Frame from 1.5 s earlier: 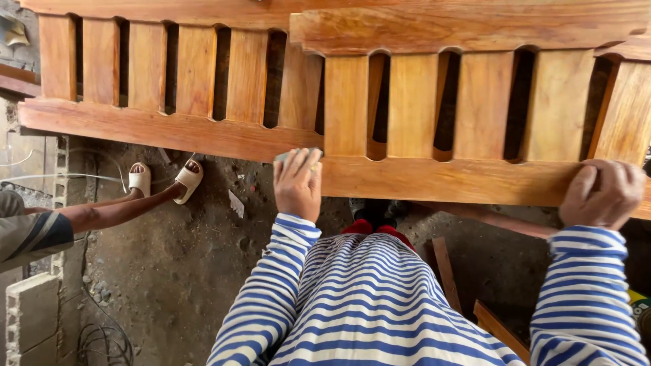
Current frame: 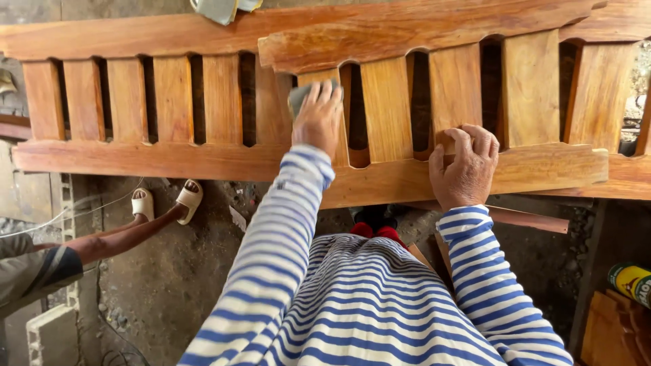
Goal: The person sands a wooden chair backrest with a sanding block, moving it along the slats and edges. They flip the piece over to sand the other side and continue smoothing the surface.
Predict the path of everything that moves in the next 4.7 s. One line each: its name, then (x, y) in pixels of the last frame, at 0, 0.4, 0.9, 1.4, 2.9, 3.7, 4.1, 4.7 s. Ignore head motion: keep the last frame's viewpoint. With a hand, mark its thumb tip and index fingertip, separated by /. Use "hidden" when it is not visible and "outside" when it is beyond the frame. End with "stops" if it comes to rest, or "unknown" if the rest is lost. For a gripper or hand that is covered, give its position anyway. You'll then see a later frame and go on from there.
short wooden slatted backrest: (429, 102) (428, 95) (430, 98) (429, 95) (417, 95) (415, 96) (409, 100) (376, 127)
grey sanding pad: (311, 99) (323, 120) (326, 166) (320, 168) (303, 130) (300, 88) (337, 186) (337, 186)
left hand: (342, 111)/(342, 91) (345, 133)/(349, 115) (345, 177)/(349, 160) (341, 173)/(343, 156) (326, 141)/(327, 125) (323, 101)/(324, 83) (342, 186)/(345, 174) (312, 189)/(314, 174)
right hand: (442, 147)/(450, 132) (440, 146)/(448, 130) (438, 146)/(448, 128) (436, 144)/(448, 126) (435, 140)/(442, 123) (433, 135)/(437, 125) (400, 162)/(399, 152) (348, 181)/(346, 171)

